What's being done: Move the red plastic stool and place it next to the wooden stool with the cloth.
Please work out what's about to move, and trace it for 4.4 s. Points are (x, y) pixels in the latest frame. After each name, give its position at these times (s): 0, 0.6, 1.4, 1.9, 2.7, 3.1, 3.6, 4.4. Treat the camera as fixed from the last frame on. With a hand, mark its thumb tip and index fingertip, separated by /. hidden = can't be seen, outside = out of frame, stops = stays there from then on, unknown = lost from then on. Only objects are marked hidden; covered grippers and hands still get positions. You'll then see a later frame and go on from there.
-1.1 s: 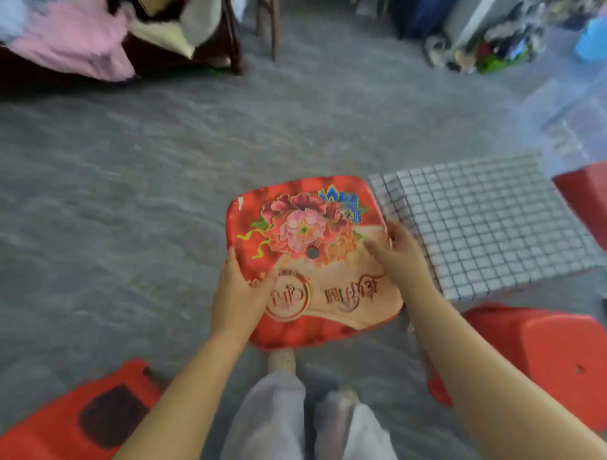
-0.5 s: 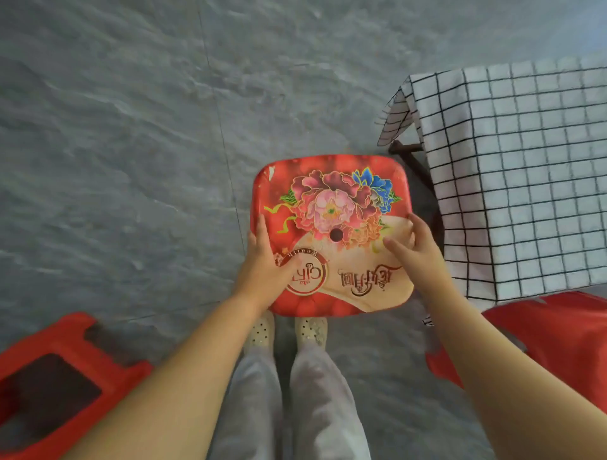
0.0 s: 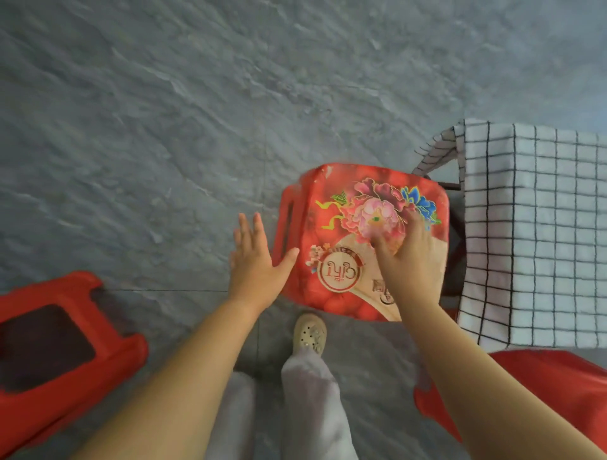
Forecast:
left hand: (296, 246)/(252, 209) outside outside outside unknown
right hand: (375, 230)/(406, 209) outside outside outside unknown

